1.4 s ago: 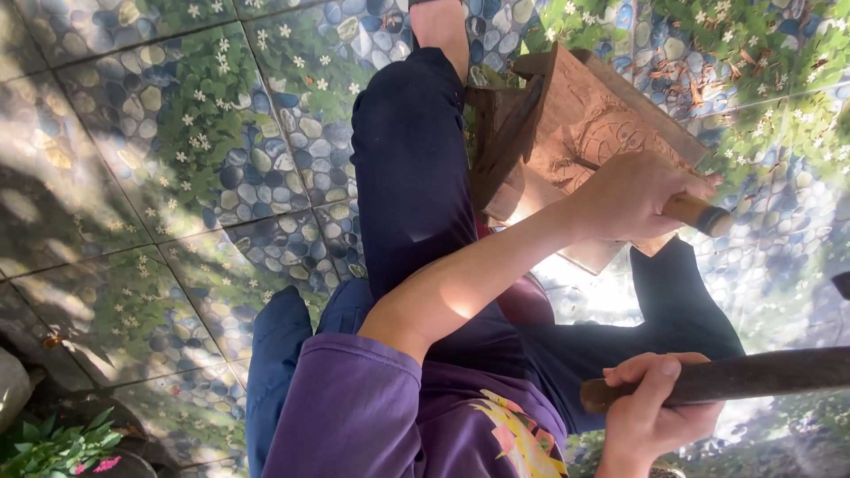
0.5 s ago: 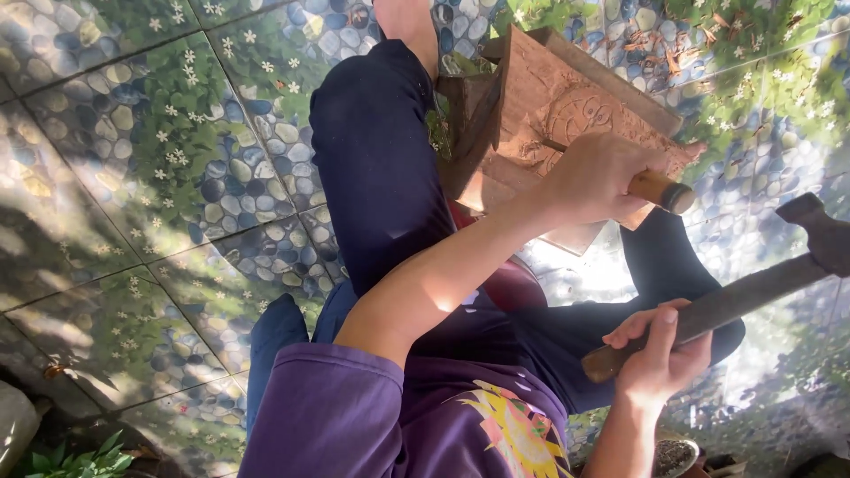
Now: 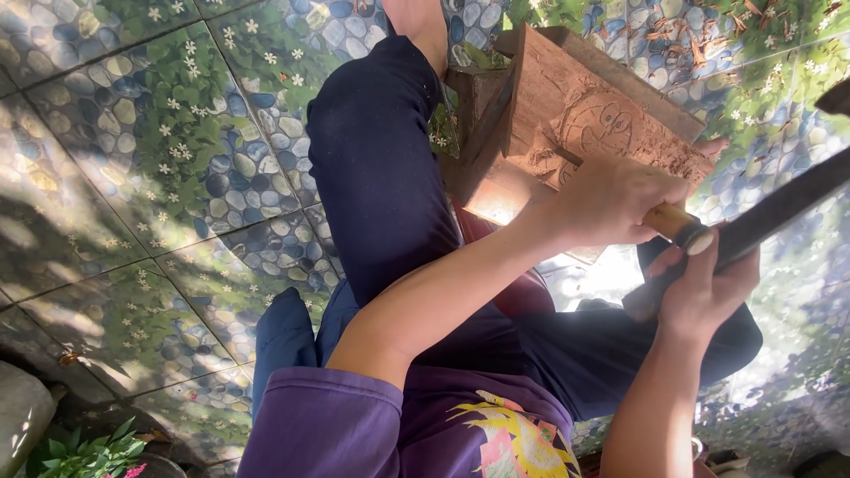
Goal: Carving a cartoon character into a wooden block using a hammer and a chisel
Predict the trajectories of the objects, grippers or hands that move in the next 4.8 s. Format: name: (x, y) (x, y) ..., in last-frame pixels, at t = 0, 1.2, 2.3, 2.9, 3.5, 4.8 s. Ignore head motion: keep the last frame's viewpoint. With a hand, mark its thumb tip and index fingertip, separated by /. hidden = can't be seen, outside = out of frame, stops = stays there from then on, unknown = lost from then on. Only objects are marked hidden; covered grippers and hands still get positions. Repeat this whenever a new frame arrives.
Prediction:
wooden-handled chisel: (647, 210) (578, 105) (664, 224) (568, 97) (659, 165) (644, 183)
claw hammer with dark handle: (777, 210) (746, 125) (734, 126) (749, 128) (813, 290) (767, 294)
left hand: (659, 215)/(655, 216) (627, 65)/(581, 126) (703, 202)/(673, 223) (620, 51)/(574, 112) (706, 174)/(664, 184) (691, 179)/(710, 171)
right hand: (709, 226)/(691, 243) (690, 153)/(676, 169) (667, 163)/(662, 178) (687, 160)/(677, 177) (720, 334)/(713, 344) (705, 348)/(738, 378)

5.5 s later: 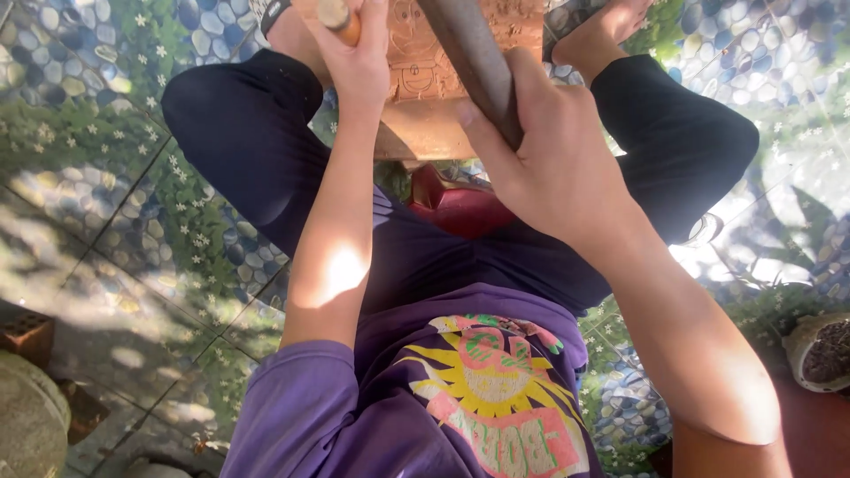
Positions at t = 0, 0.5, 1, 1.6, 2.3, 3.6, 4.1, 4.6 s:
wooden-handled chisel: (348, 31) (383, 20) outside (348, 15) (354, 35) (382, 34) (374, 11) (381, 26)
claw hammer with dark handle: (460, 33) (502, 8) outside outside outside (444, 27) (459, 51) (489, 50)
left hand: outside/(362, 5) (425, 5)/(388, 43) outside/(379, 13) outside/(365, 27) outside/(370, 44) outside/(400, 49) outside/(388, 23) outside/(389, 41)
right hand: (467, 107)/(517, 117) (494, 85)/(517, 102) (454, 28)/(484, 32) (453, 26)/(483, 28) (455, 24)/(482, 30) (496, 136)/(522, 65) (503, 121)/(553, 110) (491, 120)/(530, 97)

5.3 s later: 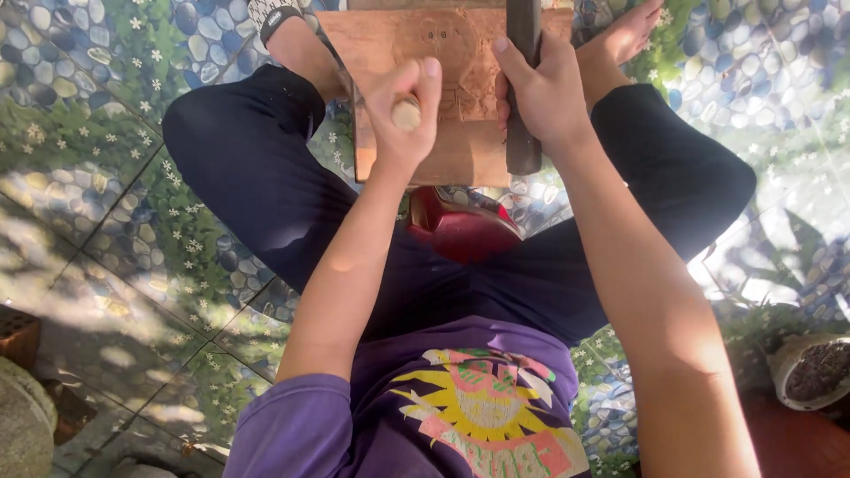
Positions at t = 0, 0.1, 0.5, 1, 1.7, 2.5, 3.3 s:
wooden-handled chisel: (406, 106) (425, 110) (450, 117) (494, 118) (319, 59) (345, 71) (464, 80)
claw hammer with dark handle: (523, 24) outside outside outside outside outside (566, 132)
left hand: (434, 65)/(407, 110) (437, 126)/(440, 126) (480, 101)/(465, 117) (510, 115)/(496, 121) (331, 5)/(336, 67) (364, 19)/(370, 82) (488, 54)/(477, 75)
right hand: (494, 40)/(504, 91) (494, 28)/(504, 74) (498, 30)/(508, 56) (499, 30)/(506, 65) (497, 29)/(507, 55) (497, 29)/(507, 62) (520, 206)/(517, 213)

